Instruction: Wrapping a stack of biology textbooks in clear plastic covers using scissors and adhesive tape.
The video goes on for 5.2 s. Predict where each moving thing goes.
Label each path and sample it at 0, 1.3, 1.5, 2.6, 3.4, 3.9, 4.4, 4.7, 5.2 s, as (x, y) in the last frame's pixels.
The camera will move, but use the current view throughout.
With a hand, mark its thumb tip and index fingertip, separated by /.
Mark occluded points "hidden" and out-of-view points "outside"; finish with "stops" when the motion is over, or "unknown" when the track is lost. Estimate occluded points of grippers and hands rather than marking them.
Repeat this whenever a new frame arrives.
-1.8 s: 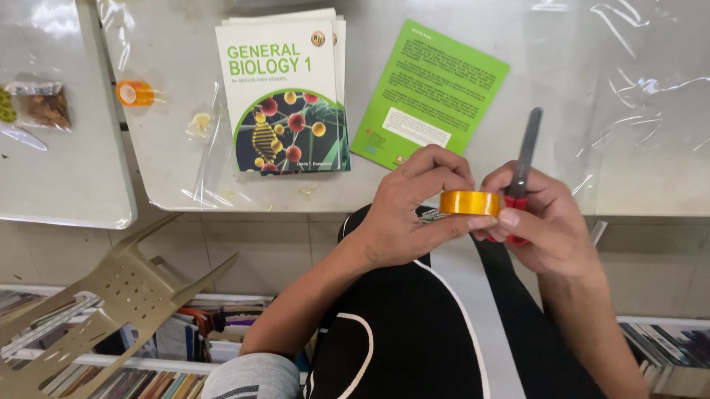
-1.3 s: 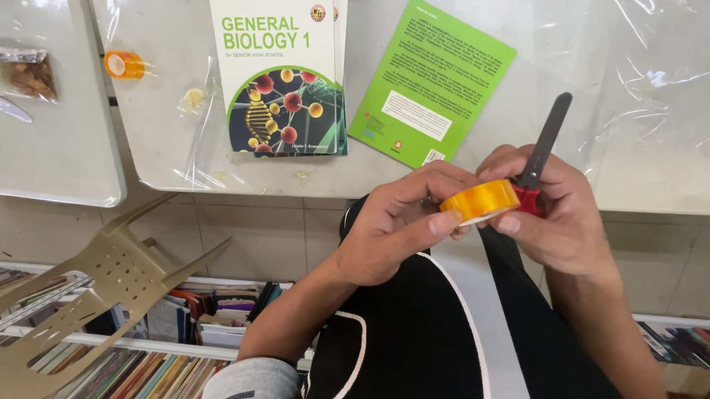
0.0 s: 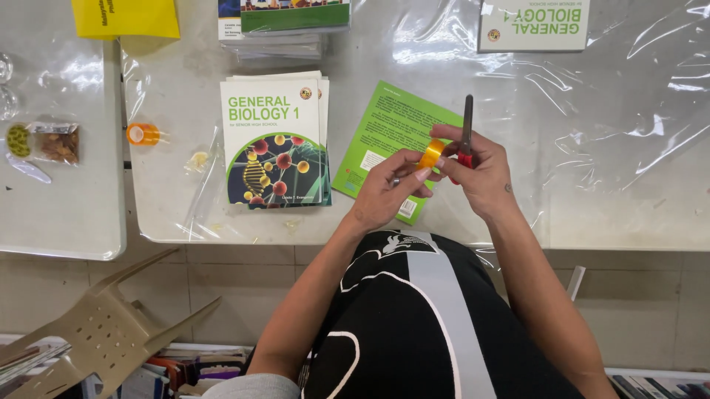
yellow adhesive tape roll: (432, 155) (455, 175) (461, 177) (460, 196) (462, 197) (460, 195) (460, 197) (462, 206) (465, 188)
red-handled scissors: (466, 146) (495, 169) (502, 179) (503, 200) (505, 198) (504, 195) (503, 197) (509, 187) (502, 193)
left hand: (424, 172)/(433, 161) (448, 192)/(457, 177) (454, 190)/(460, 187) (455, 206)/(450, 215) (457, 211)/(458, 207) (450, 214)/(457, 210) (446, 218)/(467, 199) (441, 229)/(446, 224) (446, 184)/(453, 173)
right hand: (439, 158)/(436, 132) (462, 174)/(462, 158) (466, 175)/(471, 156) (467, 196)/(471, 172) (468, 194)/(474, 173) (470, 192)/(473, 172) (471, 195)/(473, 174) (473, 205)/(471, 176) (465, 218)/(467, 190)

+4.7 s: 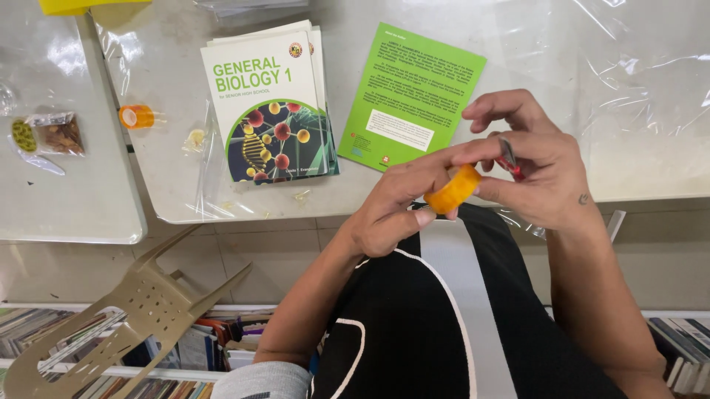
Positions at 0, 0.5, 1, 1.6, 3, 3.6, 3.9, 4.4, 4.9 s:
yellow adhesive tape roll: (453, 190) (457, 166) (472, 195) (455, 165) (457, 157) (461, 155) (459, 153) (461, 144) (472, 142)
red-handled scissors: (511, 162) (504, 168) (515, 198) (500, 180) (498, 153) (508, 170) (507, 167) (508, 153) (505, 120)
left hand: (426, 221)/(435, 211) (429, 167)/(443, 148) (447, 198)/(462, 172) (419, 149)/(440, 151) (439, 144)/(438, 143) (430, 140)/(440, 148) (428, 139)/(442, 148) (435, 129)/(450, 154) (437, 135)/(444, 136)
right hand: (468, 186)/(464, 152) (459, 202)/(462, 167) (501, 224)/(472, 206) (475, 199)/(448, 186) (491, 169)/(464, 176) (472, 192)/(456, 177) (469, 189)/(450, 169) (463, 181)/(464, 148) (456, 126)/(459, 116)

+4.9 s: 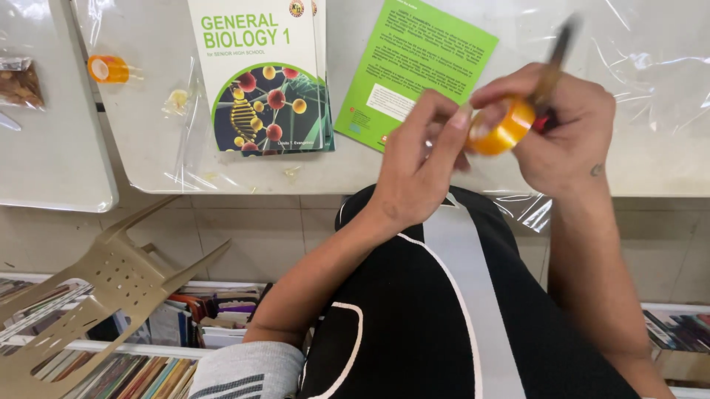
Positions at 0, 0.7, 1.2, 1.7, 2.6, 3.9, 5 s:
yellow adhesive tape roll: (500, 125) (496, 121) (506, 122) (513, 119) (515, 130) (506, 164) (498, 148)
red-handled scissors: (541, 102) (527, 98) (538, 98) (543, 86) (568, 112) (581, 147) (550, 127)
left hand: (463, 116)/(467, 118) (488, 142)/(477, 127) (493, 153)/(487, 131) (484, 157)/(498, 124) (490, 169)/(488, 142) (487, 182)/(516, 164) (461, 177)/(504, 128)
right hand: (485, 107)/(488, 95) (482, 99)/(487, 103) (495, 97)/(498, 104) (497, 89)/(497, 100) (548, 129)/(526, 103) (516, 167)/(522, 126) (513, 141)/(500, 120)

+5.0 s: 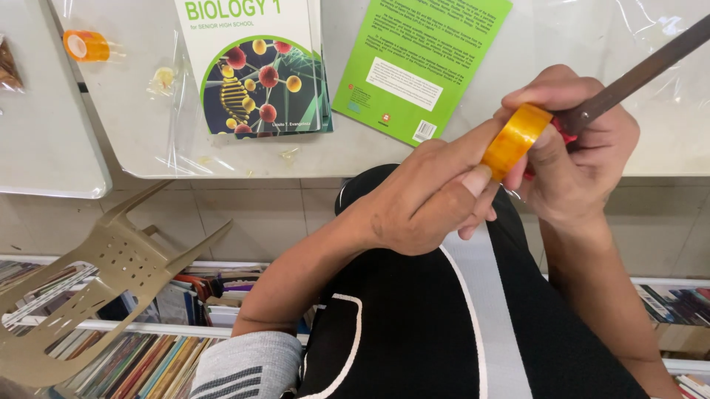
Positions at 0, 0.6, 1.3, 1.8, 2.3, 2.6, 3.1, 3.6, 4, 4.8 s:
yellow adhesive tape roll: (515, 142) (509, 145) (524, 155) (531, 158) (529, 154) (533, 152) (494, 104) (492, 103) (479, 106) (474, 109)
red-handled scissors: (577, 119) (578, 129) (586, 135) (587, 136) (587, 132) (587, 127) (593, 96) (550, 163) (522, 161) (551, 150)
left hand: (472, 176)/(522, 119) (490, 185)/(523, 137) (499, 198)/(519, 164) (507, 205)/(525, 149) (511, 199)/(527, 152) (508, 200)/(525, 140) (475, 140)/(512, 124) (492, 134)/(505, 112) (489, 152)/(494, 105) (483, 135)/(501, 116)
right hand: (533, 135)/(517, 108) (530, 137)/(523, 107) (537, 139)/(531, 115) (540, 136)/(534, 116) (540, 145)/(529, 116) (533, 133)/(529, 104) (539, 90)/(553, 61) (529, 114)/(531, 110) (522, 118)/(524, 118) (502, 120)/(511, 109)

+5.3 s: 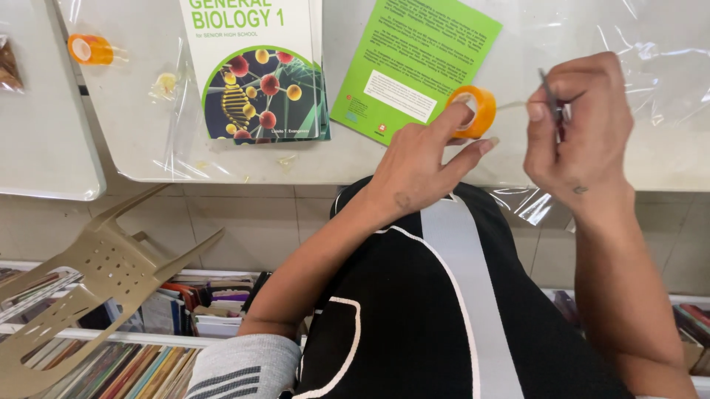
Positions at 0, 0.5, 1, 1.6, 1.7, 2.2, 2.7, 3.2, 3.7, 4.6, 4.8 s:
yellow adhesive tape roll: (470, 112) (465, 90) (466, 78) (466, 74) (468, 66) (449, 49) (494, 68) (469, 53) (472, 53) (465, 63) (447, 37)
red-handled scissors: (556, 113) (576, 110) (523, 128) (507, 167) (496, 170) (571, 199) (547, 130) (553, 128) (564, 128) (559, 110) (573, 105)
left hand: (489, 147)/(467, 123) (486, 117)/(461, 109) (512, 109)/(480, 75) (502, 130)/(478, 80) (504, 127)/(480, 68) (484, 163)/(467, 56) (462, 181)/(506, 86) (457, 184)/(483, 59) (468, 183)/(480, 31) (474, 196)/(477, 29) (440, 169)/(449, 20)
right hand: (536, 97)/(548, 99) (551, 102)/(559, 104) (519, 119)/(528, 115) (511, 127)/(513, 140) (509, 130)/(504, 141) (538, 196)/(541, 193) (533, 135)/(514, 85) (576, 122)/(523, 114) (544, 144)/(537, 108) (489, 100)/(534, 99) (533, 102)/(551, 74)

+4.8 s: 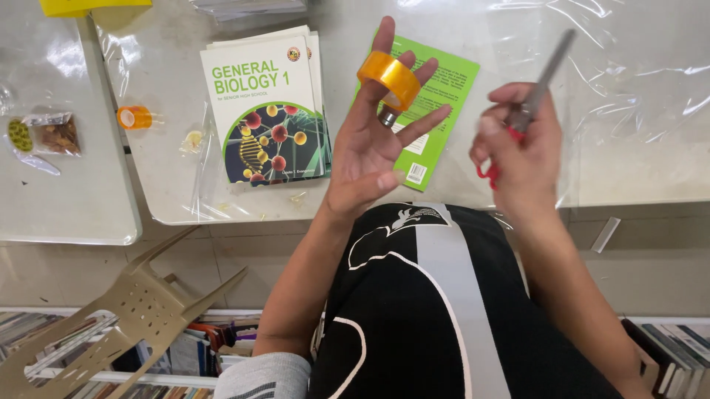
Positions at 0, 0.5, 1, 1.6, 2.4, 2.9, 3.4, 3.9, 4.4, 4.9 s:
yellow adhesive tape roll: (389, 80) (379, 61) (337, 47) (339, 37) (397, 81) (423, 96) (424, 94) (375, 83) (392, 82) (395, 108)
red-handled scissors: (519, 122) (465, 258) (485, 265) (531, 209) (558, 120) (516, 118) (510, 117) (589, 98) (560, 65) (548, 142)
left hand: (395, 178)/(394, 67) (422, 150)/(389, 60) (390, 135)/(335, 48) (356, 94)/(357, 18) (356, 150)/(398, 56) (384, 147)/(428, 76) (390, 148)/(430, 75) (324, 157)/(393, 66) (385, 157)/(410, 69) (393, 171)/(416, 95)
right hand: (485, 122)/(498, 99) (468, 272)/(445, 235) (515, 285)/(486, 257) (511, 232)/(503, 212) (608, 173)/(565, 109) (568, 161)/(535, 114) (558, 147)/(528, 115) (575, 179)/(560, 114) (522, 120)/(557, 78) (484, 168)/(518, 136)

